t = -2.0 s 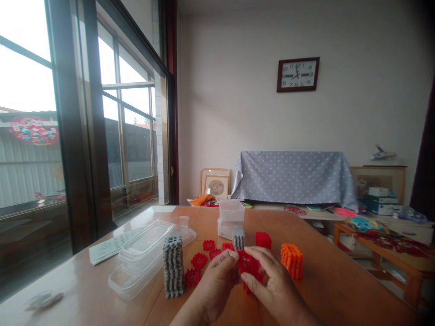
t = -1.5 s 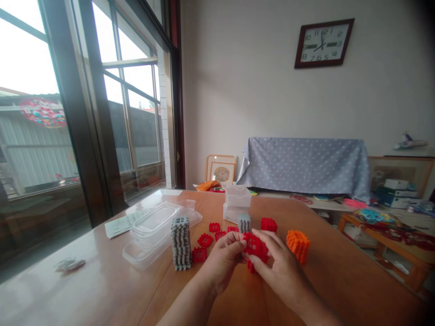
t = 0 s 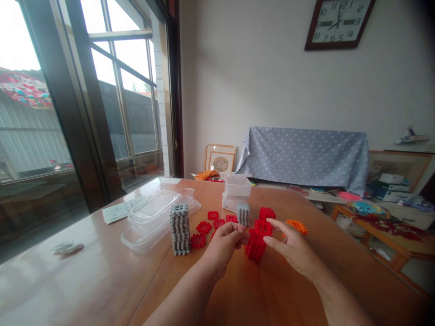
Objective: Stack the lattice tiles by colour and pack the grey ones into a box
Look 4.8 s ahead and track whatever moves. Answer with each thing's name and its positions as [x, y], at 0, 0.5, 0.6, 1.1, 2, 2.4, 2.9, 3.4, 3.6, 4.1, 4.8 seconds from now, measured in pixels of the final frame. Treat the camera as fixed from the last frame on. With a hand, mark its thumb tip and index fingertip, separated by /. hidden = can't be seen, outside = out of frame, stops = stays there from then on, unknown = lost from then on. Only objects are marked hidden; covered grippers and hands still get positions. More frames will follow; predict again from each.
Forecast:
red lattice tile: [263, 228] [260, 232] [259, 232] [257, 235] [257, 235] [257, 235] [258, 235] [258, 235] [258, 234] [258, 234] hidden
left hand: [247, 233]/[244, 232] [248, 236]/[247, 234] [248, 236]/[247, 234] [243, 227]/[248, 233] [242, 225]/[252, 230] [245, 226]/[257, 230] [245, 227]/[258, 231] [243, 226]/[254, 235] [244, 226]/[255, 235] [244, 230]/[243, 231] [238, 233]/[234, 223]
right hand: [267, 236]/[266, 220] [265, 239]/[263, 222] [264, 241]/[262, 223] [271, 234]/[261, 232] [272, 220]/[259, 224] [265, 223]/[254, 229] [265, 223]/[255, 230] [267, 222]/[259, 228] [267, 222]/[257, 229] [273, 221]/[267, 222] [287, 217]/[279, 213]

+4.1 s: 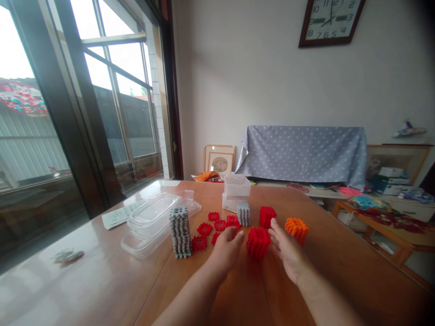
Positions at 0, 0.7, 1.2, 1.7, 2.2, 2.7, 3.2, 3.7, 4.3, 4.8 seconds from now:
red lattice tile: [214, 216] [214, 216] [214, 216] [214, 216] [214, 216] [214, 216] [220, 224] [219, 222] [222, 216] [252, 221]
red lattice tile: [232, 219] [232, 219] [234, 225] [243, 242] stops
red lattice tile: [234, 225] [234, 225] [237, 231] [245, 248] stops
red lattice tile: [216, 238] hidden hidden [220, 252] [219, 254] [218, 257] [218, 257] [218, 257] [218, 257] hidden
left hand: [245, 231]/[244, 231] [239, 233]/[235, 224] [238, 238]/[233, 230] [230, 228]/[220, 219] [233, 235]/[222, 234] [223, 225]/[219, 222] [220, 226]/[217, 225] [221, 225]/[215, 223] [222, 215]/[222, 215] [247, 222]/[246, 221]
right hand: [273, 220]/[268, 221] [288, 216]/[279, 212] [288, 216]/[279, 212] [288, 216]/[280, 212] [285, 218]/[278, 213] [287, 216]/[278, 212] [288, 216]/[278, 213] [289, 215]/[279, 213] [287, 216]/[279, 213] [263, 231]/[257, 223]

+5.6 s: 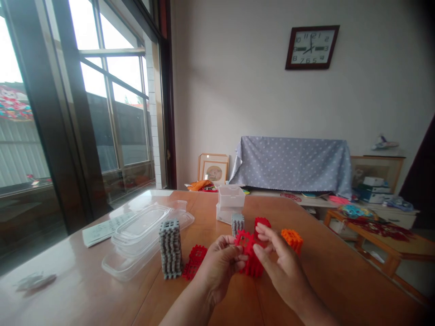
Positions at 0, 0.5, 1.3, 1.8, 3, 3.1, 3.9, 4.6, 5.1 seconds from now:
red lattice tile: [245, 242] [259, 240] [256, 247] [257, 245] [257, 245] [257, 245] hidden hidden hidden
red lattice tile: [238, 259] [238, 259] [238, 259] [238, 259] [230, 241] [235, 237] [251, 242] [259, 239] [257, 242]
red lattice tile: [240, 265] [240, 265] [240, 265] [240, 265] [240, 265] [240, 265] [240, 265] [240, 265] [232, 260]
left hand: [243, 248]/[236, 243] [237, 242]/[233, 241] [246, 254]/[243, 253] [229, 250]/[232, 246] [226, 253]/[227, 241] [232, 251]/[232, 238] [243, 242]/[241, 241] [236, 241]/[235, 239] [230, 259]/[228, 253]
right hand: [260, 247]/[259, 227] [262, 248]/[260, 230] [260, 259]/[257, 235] [261, 249]/[261, 232] [272, 234]/[268, 227] [273, 235]/[268, 228] [261, 246]/[255, 235] [264, 248]/[262, 232] [263, 250]/[260, 236]

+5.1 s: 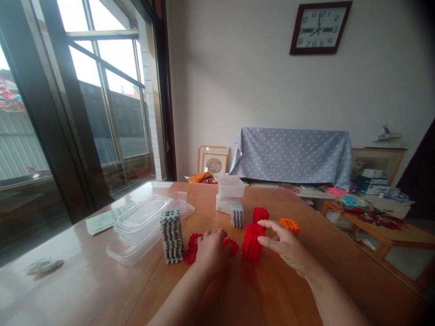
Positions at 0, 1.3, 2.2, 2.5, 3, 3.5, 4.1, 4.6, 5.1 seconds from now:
red lattice tile: [230, 246] [247, 229] [245, 236] [257, 226] [254, 230] stops
red lattice tile: [194, 241] [194, 241] [194, 241] [194, 241] [194, 241] [194, 241] [194, 241] [194, 241] [218, 244]
left hand: [228, 245]/[227, 240] [235, 226]/[243, 233] [234, 223]/[239, 236] [226, 219]/[238, 227] [230, 222]/[241, 229] [234, 223]/[245, 227] [227, 220]/[230, 226] [229, 251]/[219, 237] [218, 246]/[219, 236]
right hand: [260, 237]/[258, 225] [250, 241]/[250, 220] [254, 245]/[250, 226] [264, 233]/[261, 220] [262, 235]/[259, 223] [266, 230]/[270, 243] [267, 227]/[273, 241] [261, 230]/[267, 245] [265, 229]/[266, 240]

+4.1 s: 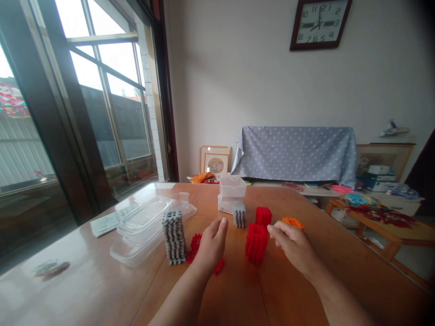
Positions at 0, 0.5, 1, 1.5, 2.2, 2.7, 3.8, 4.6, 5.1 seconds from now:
red lattice tile: [196, 242] [196, 242] [221, 245] [223, 242] [245, 245] [249, 243] [258, 229] stops
red lattice tile: [233, 278] [233, 278] [233, 278] [233, 278] [233, 278] [233, 278] [233, 278] [234, 279] [238, 285]
left hand: [228, 221]/[232, 227] [232, 252]/[222, 238] [220, 247]/[221, 237] [222, 243]/[222, 245] [240, 229]/[239, 233] [237, 226]/[241, 234] [241, 227]/[248, 226] [231, 221]/[232, 230] [234, 223]/[233, 231]
right hand: [270, 227]/[276, 242] [264, 231]/[270, 245] [267, 229]/[269, 240] [270, 226]/[270, 238] [255, 255]/[249, 227] [256, 255]/[250, 232] [263, 236]/[262, 220] [238, 296]/[241, 291] [244, 304]/[242, 288]

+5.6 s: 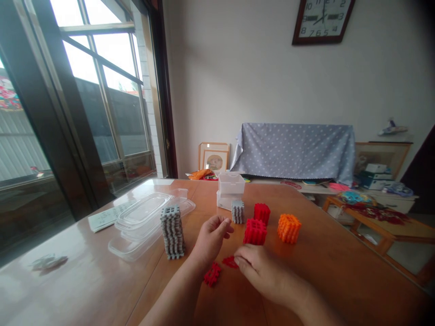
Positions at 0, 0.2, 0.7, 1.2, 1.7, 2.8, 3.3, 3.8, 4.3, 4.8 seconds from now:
red lattice tile: [231, 262] [240, 249] [240, 231] [243, 232] [258, 219] [255, 224] [255, 224] hidden hidden hidden
red lattice tile: hidden hidden hidden hidden hidden hidden [226, 235] [234, 239] [237, 241] [255, 224]
left hand: [233, 220]/[232, 228] [235, 221]/[236, 233] [235, 223]/[233, 230] [236, 223]/[233, 230] [230, 219]/[229, 227] [215, 247]/[213, 241] [227, 222]/[231, 226] [228, 216]/[245, 231] [229, 215]/[247, 232] [222, 211]/[237, 225]
right hand: [239, 258]/[241, 270] [245, 241]/[242, 250] [249, 243]/[250, 217] [251, 242]/[249, 220] [264, 229]/[263, 214] [268, 224]/[266, 213] [267, 228]/[263, 215] [247, 250]/[242, 222] [249, 253]/[241, 229] [261, 234]/[262, 216]

